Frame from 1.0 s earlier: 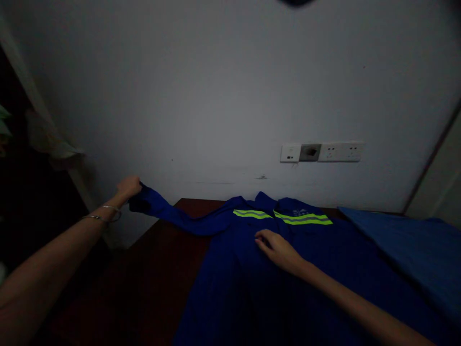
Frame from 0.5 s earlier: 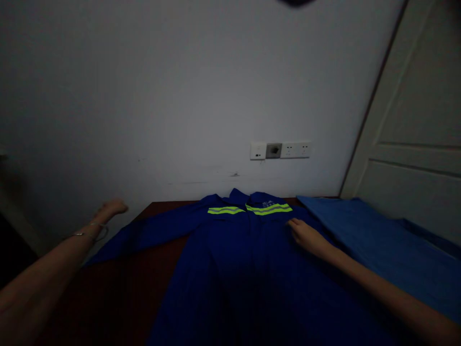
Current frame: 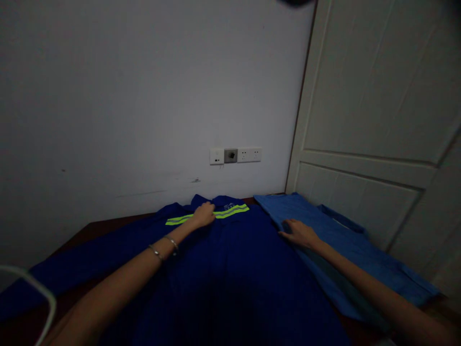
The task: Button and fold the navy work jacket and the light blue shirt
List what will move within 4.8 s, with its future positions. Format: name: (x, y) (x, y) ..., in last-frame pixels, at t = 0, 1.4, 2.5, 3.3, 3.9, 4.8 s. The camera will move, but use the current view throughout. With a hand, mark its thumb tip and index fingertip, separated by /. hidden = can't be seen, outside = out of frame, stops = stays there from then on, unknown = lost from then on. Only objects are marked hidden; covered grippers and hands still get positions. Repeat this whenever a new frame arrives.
navy work jacket with reflective stripes: (220, 264) (216, 262) (216, 295) (203, 308) (206, 298) (208, 301)
right hand: (282, 232)/(284, 226) (278, 233)/(274, 232) (251, 212)/(245, 207) (214, 253)/(207, 247) (238, 238)/(237, 230) (239, 188)/(239, 177)

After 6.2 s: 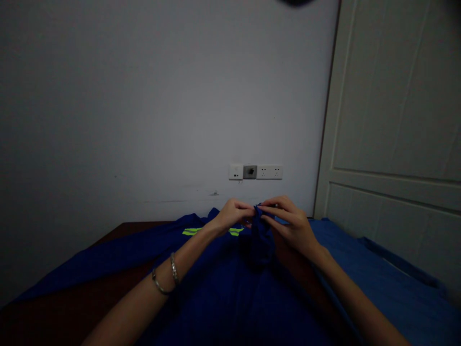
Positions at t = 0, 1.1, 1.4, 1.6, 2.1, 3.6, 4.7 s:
navy work jacket with reflective stripes: (223, 284) (220, 290) (219, 292) (218, 292) (219, 291) (221, 292) (221, 294)
left hand: (259, 214)/(258, 218) (232, 226)/(236, 226) (230, 220)/(228, 219) (230, 224)/(227, 225) (232, 226)/(231, 227) (245, 232)/(243, 232) (244, 246)/(253, 241)
right hand: (266, 217)/(257, 209) (261, 247)/(258, 245) (260, 242)/(249, 229) (260, 243)/(250, 237) (262, 237)/(253, 232) (246, 243)/(249, 242) (250, 240)/(251, 229)

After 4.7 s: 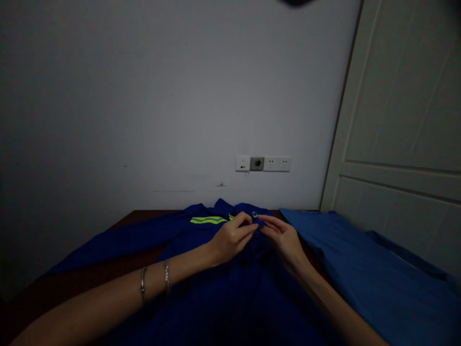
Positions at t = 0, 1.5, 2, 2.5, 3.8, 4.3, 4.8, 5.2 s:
navy work jacket with reflective stripes: (230, 274) (235, 270) (238, 275) (236, 287) (236, 307) (234, 316) (235, 318) (232, 303)
right hand: (259, 227)/(259, 217) (359, 195)/(357, 199) (279, 234)/(281, 233) (278, 253)/(281, 241) outside unknown

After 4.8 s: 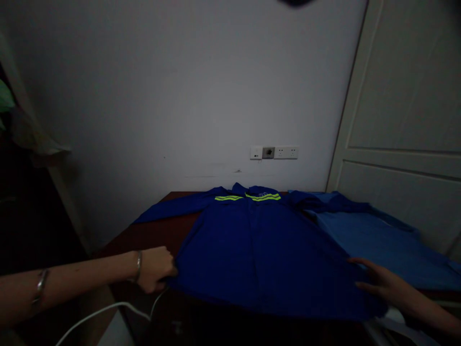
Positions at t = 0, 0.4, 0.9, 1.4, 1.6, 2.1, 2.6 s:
navy work jacket with reflective stripes: (254, 242) (250, 241) (249, 237) (244, 240) (245, 237) (246, 228) (248, 220)
left hand: (160, 286)/(164, 286) (199, 225)/(192, 231) (204, 207)/(202, 207) (204, 206)/(203, 205) (223, 198)/(222, 196) (278, 193)/(274, 189) (291, 206)/(299, 190)
right hand: (357, 280)/(347, 264) (278, 275)/(269, 260) (182, 286)/(183, 273) (226, 241)/(218, 233) (282, 201)/(277, 199) unknown

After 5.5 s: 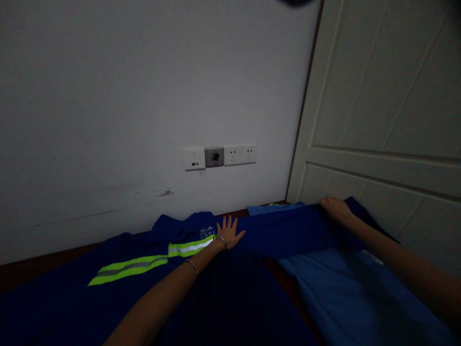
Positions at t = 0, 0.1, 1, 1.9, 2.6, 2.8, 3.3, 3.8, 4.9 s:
navy work jacket with reflective stripes: (191, 293) (190, 295) (172, 336) outside outside outside outside outside (167, 312)
left hand: (245, 231)/(236, 219) (244, 230)/(233, 218) (179, 257)/(180, 239) outside unknown
right hand: (324, 207)/(322, 209) (325, 206)/(322, 208) (225, 262)/(221, 247) (153, 319)/(149, 297) outside outside/(19, 345) (14, 345)/(33, 333) outside (210, 215)/(208, 213)

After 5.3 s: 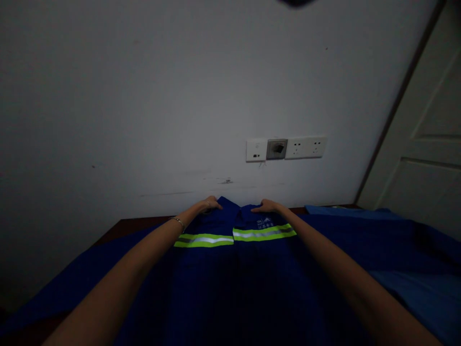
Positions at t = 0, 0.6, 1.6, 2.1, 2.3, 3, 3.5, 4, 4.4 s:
navy work jacket with reflective stripes: (235, 279) (236, 273) (235, 269) (233, 269) (233, 274) (239, 283) stops
left hand: (222, 209)/(220, 208) (219, 189)/(222, 179) (210, 181)/(216, 180) (210, 186)/(213, 181) (215, 193)/(218, 187) (254, 218)/(251, 210) (184, 218)/(191, 217) (150, 245)/(152, 233) (143, 265)/(150, 248)
right hand: (253, 211)/(260, 210) (256, 197)/(245, 189) (243, 180)/(246, 181) (243, 182)/(244, 174) (245, 190)/(246, 179) (305, 238)/(306, 225) (253, 239)/(247, 236) (202, 240)/(209, 226) (188, 242)/(189, 230)

